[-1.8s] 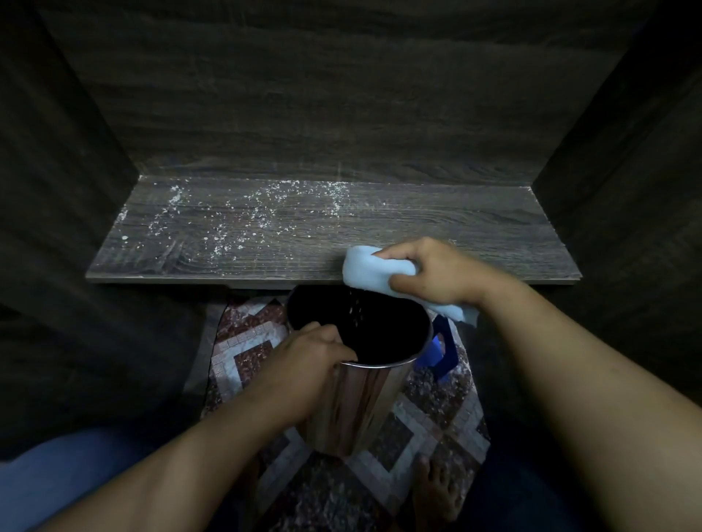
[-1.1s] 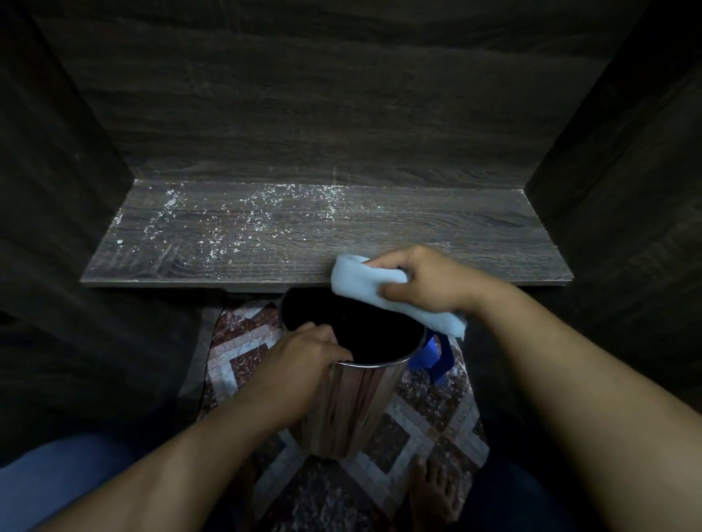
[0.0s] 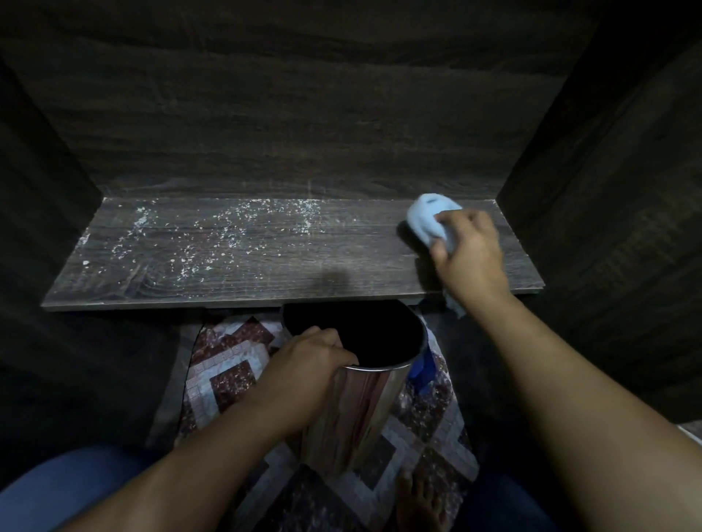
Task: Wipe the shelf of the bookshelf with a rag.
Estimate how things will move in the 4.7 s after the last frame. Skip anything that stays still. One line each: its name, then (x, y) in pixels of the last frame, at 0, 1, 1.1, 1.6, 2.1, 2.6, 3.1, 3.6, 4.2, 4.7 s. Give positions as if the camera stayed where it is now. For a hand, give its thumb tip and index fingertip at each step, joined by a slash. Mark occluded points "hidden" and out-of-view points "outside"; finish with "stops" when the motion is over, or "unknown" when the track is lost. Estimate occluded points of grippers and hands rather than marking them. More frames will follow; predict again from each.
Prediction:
light blue rag: (434, 223) (521, 191) (517, 188) (497, 197) (445, 199) (476, 197) (461, 189) (479, 208) (475, 200) (354, 205)
wood-patterned trash can: (351, 375) (388, 361) (389, 361) (392, 359) (380, 357) (377, 358) (371, 355) (367, 356) (356, 356) (339, 356)
left hand: (355, 378)/(364, 371) (375, 373)/(393, 356) (376, 376)/(394, 357) (378, 369)/(397, 352) (371, 366)/(386, 350) (365, 376)/(384, 353) (362, 362)/(376, 348) (356, 361)/(370, 345) (346, 361)/(361, 345) (334, 358)/(348, 343)
right hand: (437, 242)/(440, 216) (504, 220)/(494, 189) (499, 212)/(498, 182) (468, 221)/(479, 193) (448, 210)/(441, 187) (453, 218)/(460, 190) (450, 218)/(444, 185) (456, 240)/(470, 197) (458, 223)/(483, 182) (356, 215)/(358, 186)

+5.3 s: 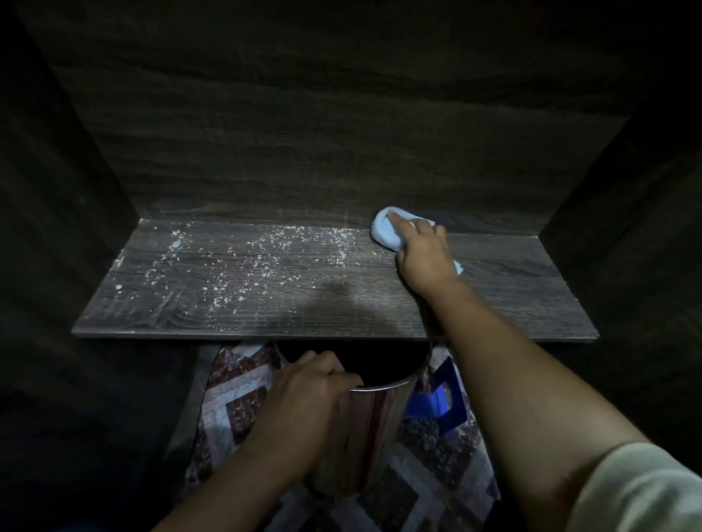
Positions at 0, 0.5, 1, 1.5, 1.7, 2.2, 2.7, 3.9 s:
light blue rag: (397, 228) (374, 250) (395, 209) (375, 248) (372, 271) (402, 239) (369, 270) (396, 278)
wood-patterned trash can: (353, 404) (357, 405) (348, 407) (343, 412) (345, 418) (339, 422) (349, 432) (346, 437)
left hand: (342, 405)/(366, 388) (349, 410)/(367, 393) (342, 412)/(359, 396) (346, 421)/(358, 401) (347, 427)/(358, 410) (334, 434)/(353, 419) (351, 440)/(364, 426) (342, 442)/(358, 428)
right hand: (406, 245)/(394, 212) (390, 263)/(370, 241) (410, 239)/(389, 207) (394, 261)/(368, 239) (394, 286)/(364, 262) (419, 268)/(404, 233) (391, 294)/(364, 269) (408, 298)/(394, 268)

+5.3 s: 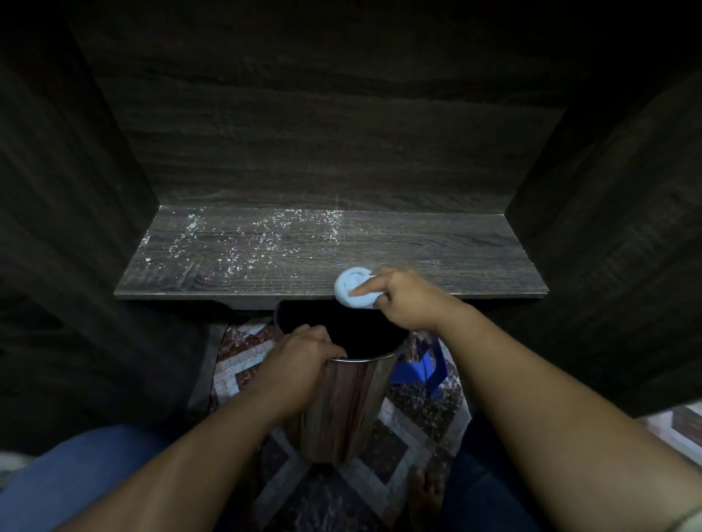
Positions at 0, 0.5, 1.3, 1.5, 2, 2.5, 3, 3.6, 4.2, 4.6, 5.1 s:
light blue rag: (360, 287) (366, 283) (369, 251) (384, 259) (384, 259) (384, 259) (384, 259) (379, 254) (361, 264) (365, 266) (375, 260)
wood-patterned trash can: (342, 369) (345, 368) (347, 362) (343, 360) (365, 349) stops
left hand: (342, 367)/(350, 364) (349, 364)/(356, 361) (350, 355)/(357, 355) (344, 347)/(353, 347) (336, 363)/(345, 342) (339, 345)/(338, 335) (348, 282)/(348, 268) (367, 265)/(361, 256) (355, 241)/(339, 210) (362, 269)/(356, 253) (353, 272)/(357, 248)
right hand: (382, 297)/(351, 290) (385, 291)/(369, 281) (391, 301)/(375, 278) (378, 362)/(375, 333) (386, 363)/(375, 355) (380, 385)/(369, 369) (395, 322)/(398, 307) (395, 270)/(398, 245) (378, 264)/(376, 241) (391, 274)/(381, 250) (390, 275)/(390, 251)

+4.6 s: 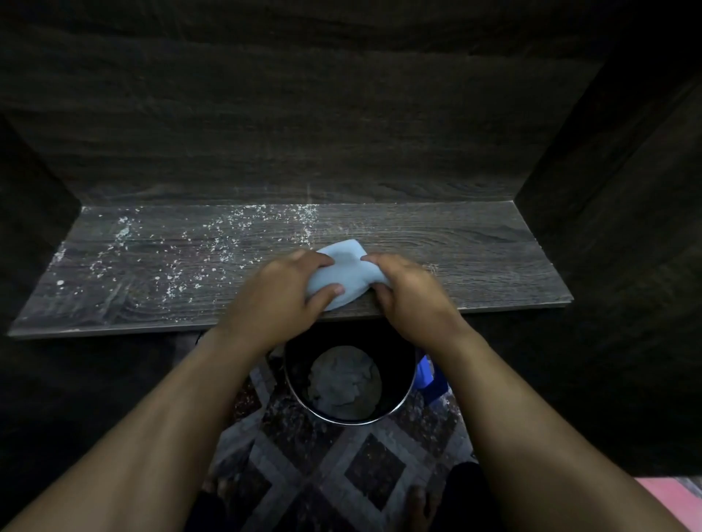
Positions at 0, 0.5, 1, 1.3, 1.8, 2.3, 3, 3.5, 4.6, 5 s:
light blue rag: (346, 274) (357, 269) (362, 275) (358, 263) (363, 277) (362, 275) (369, 283) (370, 269) (309, 235) (292, 219)
wood-patterned trash can: (349, 367) (349, 367) (349, 367) (349, 367) (349, 367) (349, 367) (349, 367) (349, 367) (348, 365) (336, 375)
left hand: (340, 284)/(332, 262) (328, 290)/(331, 259) (356, 305)/(347, 276) (324, 285)/(336, 278) (328, 304)/(344, 303) (341, 281)/(340, 263) (345, 283)/(359, 275) (357, 296)/(362, 256) (281, 273)/(281, 226) (267, 256)/(261, 203)
right hand: (378, 286)/(365, 255) (375, 291)/(375, 260) (386, 294)/(386, 273) (384, 286)/(386, 265) (378, 298)/(358, 242) (379, 283)/(375, 266) (381, 257)/(387, 268) (401, 283)/(405, 271) (355, 410)/(345, 398) (362, 435)/(349, 414)

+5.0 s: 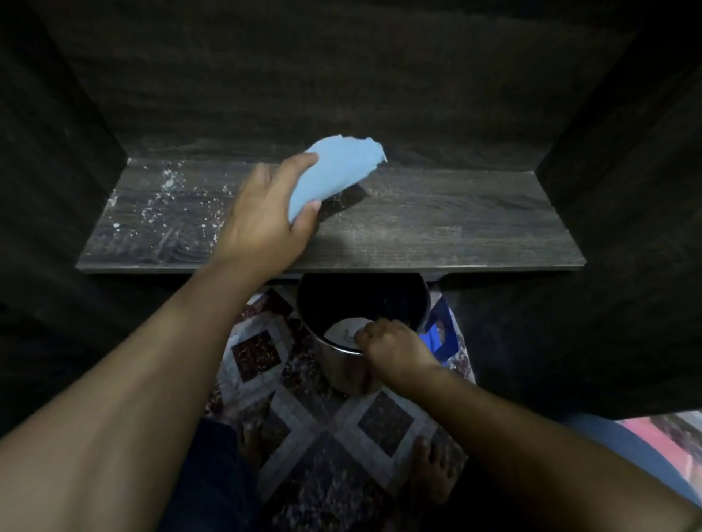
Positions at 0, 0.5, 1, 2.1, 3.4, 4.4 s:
light blue rag: (332, 172) (272, 153) (338, 172) (347, 203) (336, 191) (338, 186)
wood-patterned trash can: (360, 326) (346, 337) (346, 310) (348, 315) (338, 330) (341, 328)
left hand: (313, 202)/(309, 152) (252, 169)/(243, 138) (310, 188)/(318, 153) (321, 217)/(336, 195) (308, 210)/(321, 176) (311, 203)/(325, 175)
right hand: (384, 377)/(373, 359) (373, 345)/(366, 336) (370, 339)/(355, 326) (369, 344)/(360, 327) (370, 365)/(351, 351) (370, 365)/(353, 345)

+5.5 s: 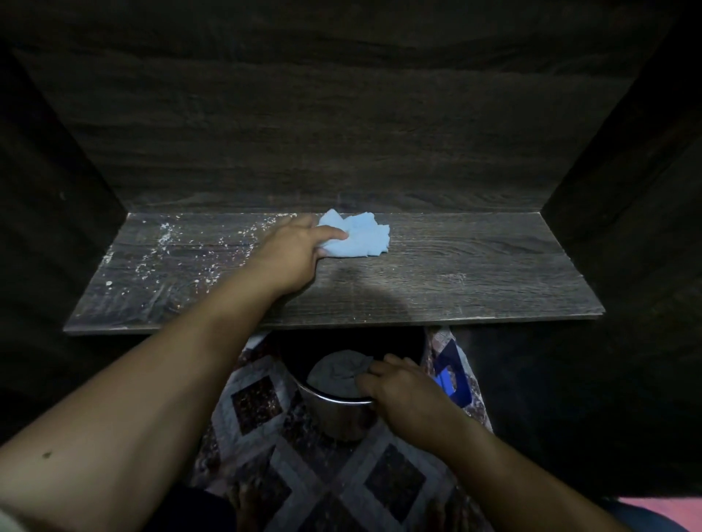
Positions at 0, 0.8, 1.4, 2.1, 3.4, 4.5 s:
light blue rag: (351, 235) (362, 295) (339, 282) (361, 332) (340, 319) (189, 276)
wood-patterned trash can: (350, 377) (353, 393) (347, 412) (347, 413) (345, 412) (302, 391)
left hand: (326, 246)/(345, 231) (327, 309)/(356, 291) (308, 309)/(329, 275) (330, 342)/(357, 316) (317, 337)/(329, 300) (187, 308)/(173, 267)
right hand: (375, 415)/(361, 399) (381, 411)/(360, 403) (370, 430)/(352, 418) (374, 434)/(357, 425) (365, 423)/(342, 407) (322, 405)/(307, 395)

